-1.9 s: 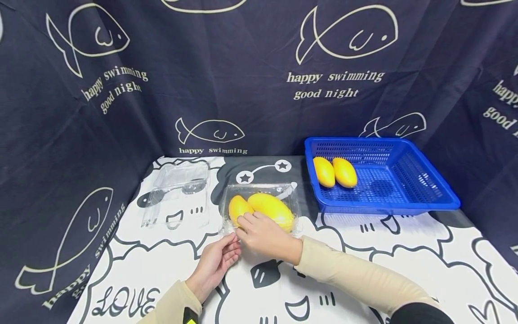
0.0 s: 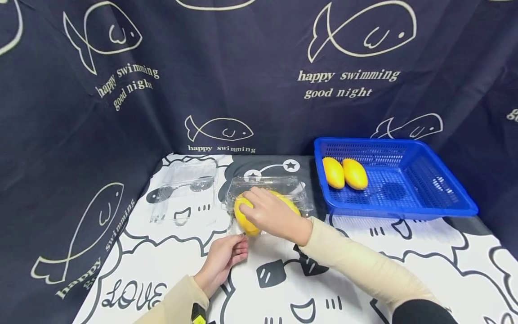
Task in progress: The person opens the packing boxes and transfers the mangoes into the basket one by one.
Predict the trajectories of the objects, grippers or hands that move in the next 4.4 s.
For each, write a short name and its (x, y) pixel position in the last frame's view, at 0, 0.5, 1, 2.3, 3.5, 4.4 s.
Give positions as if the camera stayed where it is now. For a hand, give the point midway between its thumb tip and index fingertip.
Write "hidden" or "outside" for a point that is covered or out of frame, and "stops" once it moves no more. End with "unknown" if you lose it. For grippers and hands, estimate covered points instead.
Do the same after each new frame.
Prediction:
clear plastic clamshell box: (268, 206) (266, 206) (266, 206) (266, 207) (266, 192) (264, 190)
left hand: (250, 238) (250, 235) (246, 235) (234, 222) (233, 223) (230, 225)
right hand: (251, 210) (261, 214) (270, 215) (283, 193) (287, 144) (288, 141)

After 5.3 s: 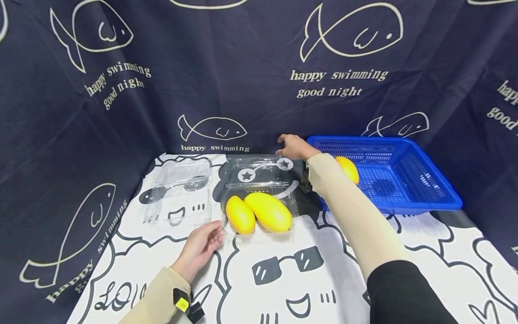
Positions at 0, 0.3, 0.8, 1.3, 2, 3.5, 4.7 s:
right hand: (282, 148) (278, 152) (276, 157) (274, 160) (272, 170) (268, 198) (266, 208)

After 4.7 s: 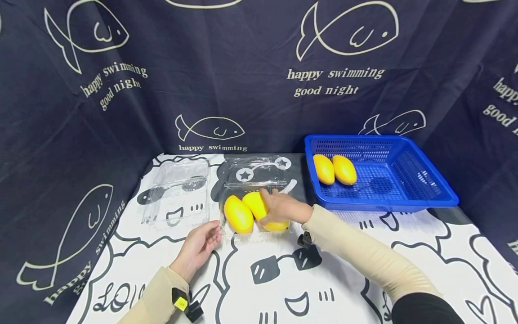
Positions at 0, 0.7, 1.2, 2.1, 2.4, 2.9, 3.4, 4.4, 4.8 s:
large yellow mango: (267, 212) (267, 211) (267, 209) (268, 198) (270, 191) (281, 178) (294, 169) (325, 149) (339, 148)
right hand: (264, 207) (264, 210) (264, 205) (266, 193) (269, 185) (280, 173) (295, 163) (327, 142) (341, 141)

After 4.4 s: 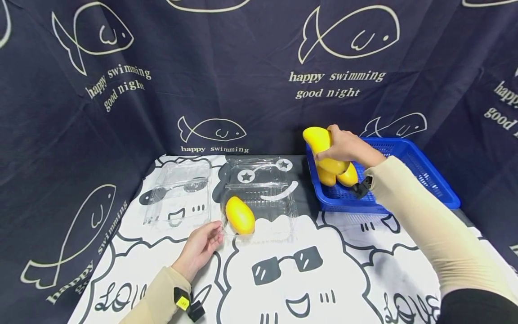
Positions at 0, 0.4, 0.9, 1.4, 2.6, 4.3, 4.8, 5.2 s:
large yellow mango: (326, 150) (341, 149) (349, 150) (360, 156) (373, 170) hidden (370, 175) (370, 175)
right hand: (328, 144) (343, 143) (353, 146) (364, 153) (381, 163) unknown

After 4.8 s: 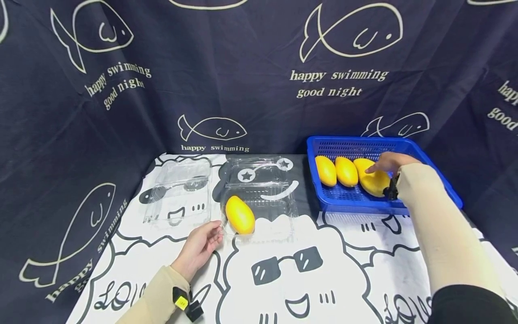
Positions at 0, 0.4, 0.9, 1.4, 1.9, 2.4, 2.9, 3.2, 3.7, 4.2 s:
right hand: (380, 168) (375, 165) (362, 159) (352, 157) (340, 155) (327, 154) (313, 156) (305, 160) (291, 168) (276, 178)

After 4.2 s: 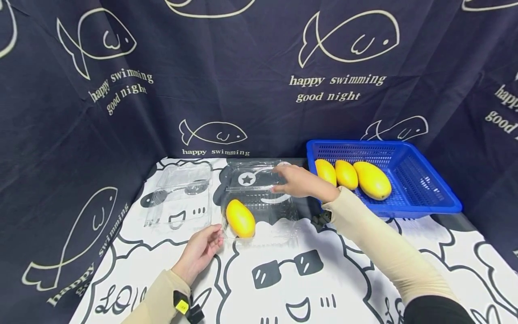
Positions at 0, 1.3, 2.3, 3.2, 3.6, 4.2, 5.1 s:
right hand: (276, 181) (252, 206) (247, 210) (240, 221) (241, 221) (242, 222) (246, 216)

